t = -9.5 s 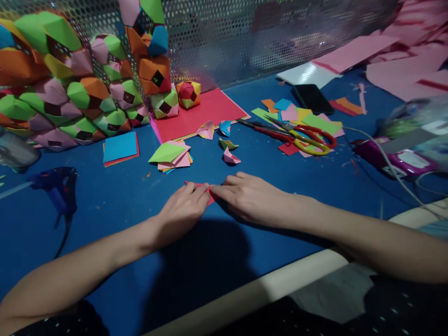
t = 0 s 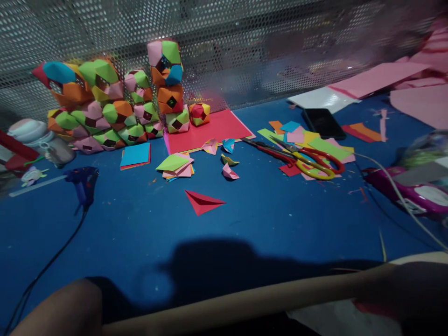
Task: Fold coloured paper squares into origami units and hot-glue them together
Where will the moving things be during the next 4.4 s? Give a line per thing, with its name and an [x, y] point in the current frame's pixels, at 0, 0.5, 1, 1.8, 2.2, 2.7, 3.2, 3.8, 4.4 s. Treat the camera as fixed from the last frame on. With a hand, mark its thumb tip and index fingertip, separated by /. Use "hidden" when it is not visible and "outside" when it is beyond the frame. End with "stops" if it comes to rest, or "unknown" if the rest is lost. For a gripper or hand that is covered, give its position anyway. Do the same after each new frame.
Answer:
red origami paper: [203, 203] [203, 203] [200, 199] [208, 206] [206, 197] [211, 200] [209, 203] [209, 204] [212, 207]

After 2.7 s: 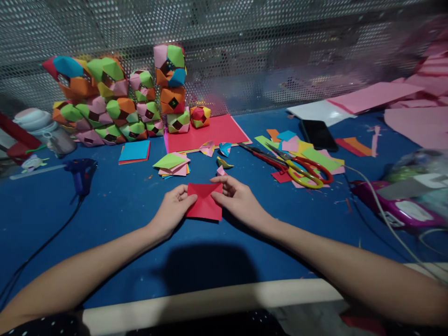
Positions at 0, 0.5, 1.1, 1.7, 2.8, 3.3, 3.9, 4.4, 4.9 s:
red origami paper: [205, 202] [204, 204] [204, 205] [206, 208] stops
left hand: [200, 196]/[200, 193] [201, 200]/[199, 195] [198, 202]/[201, 196] [199, 200]/[205, 194] [204, 202]/[205, 205] stops
right hand: [213, 194]/[211, 183] [211, 196]/[208, 188] [211, 196]/[208, 189] [212, 196]/[209, 187] [210, 203]/[207, 204] [211, 202]/[207, 204] [216, 205]/[203, 206] [214, 206]/[203, 206] [210, 204]/[206, 200]

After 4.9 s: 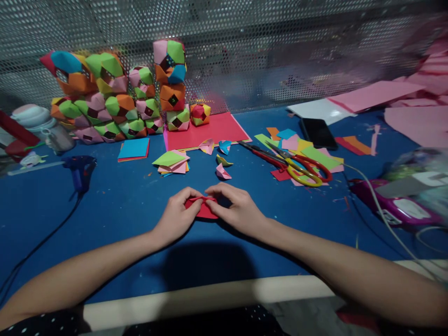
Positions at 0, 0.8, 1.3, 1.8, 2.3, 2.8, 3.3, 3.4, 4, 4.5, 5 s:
left hand: [201, 200]/[204, 202] [196, 199]/[211, 198] [200, 194]/[206, 195] [203, 198]/[206, 200] [206, 201]/[210, 207] [206, 202]/[208, 207] [207, 206]/[210, 209] [206, 207]/[210, 209] [203, 204]/[203, 207] [200, 202]/[197, 202] [201, 202]/[196, 203]
right hand: [209, 201]/[205, 197] [213, 196]/[209, 199] [210, 198]/[206, 191] [213, 195]/[209, 198] [213, 198]/[211, 203] [214, 196]/[209, 201] [212, 197]/[211, 205] [213, 197]/[211, 205] [210, 202]/[205, 199] [212, 198]/[211, 196] [212, 201]/[207, 204]

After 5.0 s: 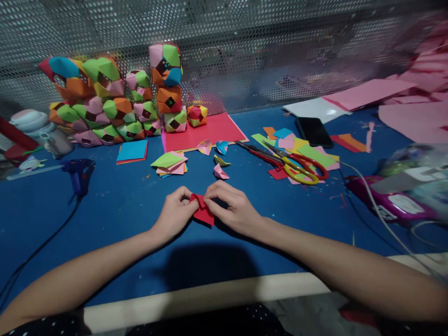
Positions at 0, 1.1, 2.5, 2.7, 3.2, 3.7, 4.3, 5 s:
red origami paper: [202, 210] [205, 212] [202, 199] [203, 199] [197, 200] [200, 202] stops
right hand: [209, 201]/[205, 205] [207, 201]/[203, 203] [208, 193]/[210, 195] [206, 197]/[209, 196] [205, 200]/[201, 201] [207, 196]/[202, 195] [204, 198]/[202, 200] [204, 198]/[204, 202]

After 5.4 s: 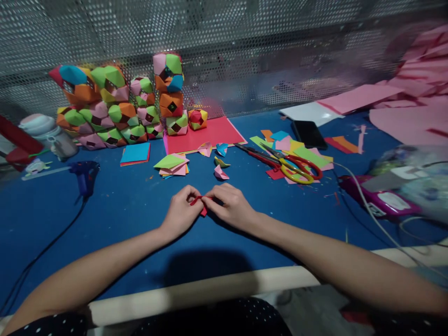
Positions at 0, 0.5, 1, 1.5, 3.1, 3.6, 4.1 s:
right hand: [205, 199]/[207, 205] [205, 196]/[206, 193] [207, 192]/[204, 197] [245, 153]/[239, 158] unknown

